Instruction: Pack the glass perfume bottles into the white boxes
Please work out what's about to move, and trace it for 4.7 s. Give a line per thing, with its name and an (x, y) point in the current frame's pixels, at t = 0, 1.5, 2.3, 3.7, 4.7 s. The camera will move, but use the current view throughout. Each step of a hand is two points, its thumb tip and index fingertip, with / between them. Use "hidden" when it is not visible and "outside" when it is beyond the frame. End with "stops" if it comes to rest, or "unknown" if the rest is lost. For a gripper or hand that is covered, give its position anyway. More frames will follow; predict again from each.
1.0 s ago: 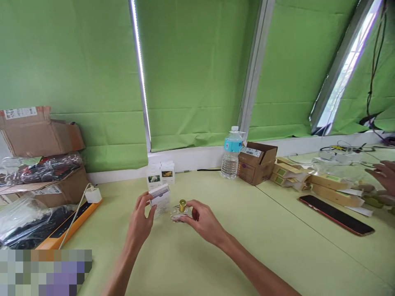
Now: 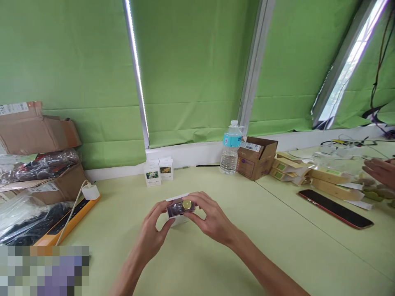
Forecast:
left hand: (172, 218)/(173, 203) (172, 218)/(175, 205) (169, 217)/(171, 204) (169, 211)/(170, 207) (165, 214)/(165, 202)
right hand: (187, 214)/(183, 201) (186, 215)/(179, 213) (188, 213)/(181, 203) (184, 215)/(178, 204) (178, 231)/(177, 201)

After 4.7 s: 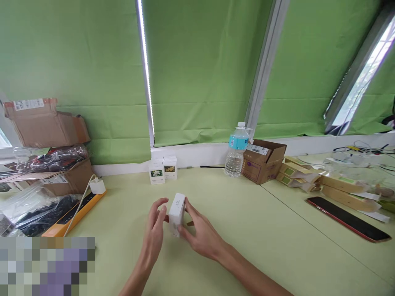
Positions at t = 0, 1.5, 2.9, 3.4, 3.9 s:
white perfume box with red picture: (177, 215) (170, 174) stops
left hand: (168, 212)/(169, 200) (167, 210)/(168, 209) (241, 259)/(229, 265) (249, 259)/(231, 267) (279, 289)/(250, 277)
right hand: (181, 229)/(181, 200) (174, 188)/(177, 182) (176, 199)/(174, 199) stops

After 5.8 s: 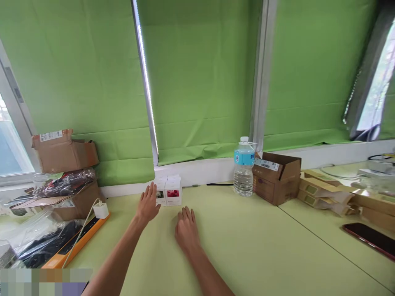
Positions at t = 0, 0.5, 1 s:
white perfume box with green picture: (159, 197) (159, 201) (163, 230)
left hand: (157, 204)/(156, 187) (152, 207)/(156, 203) (168, 216)/(163, 205)
right hand: (179, 226)/(179, 214) (179, 227)/(179, 214) (173, 231)/(168, 214)

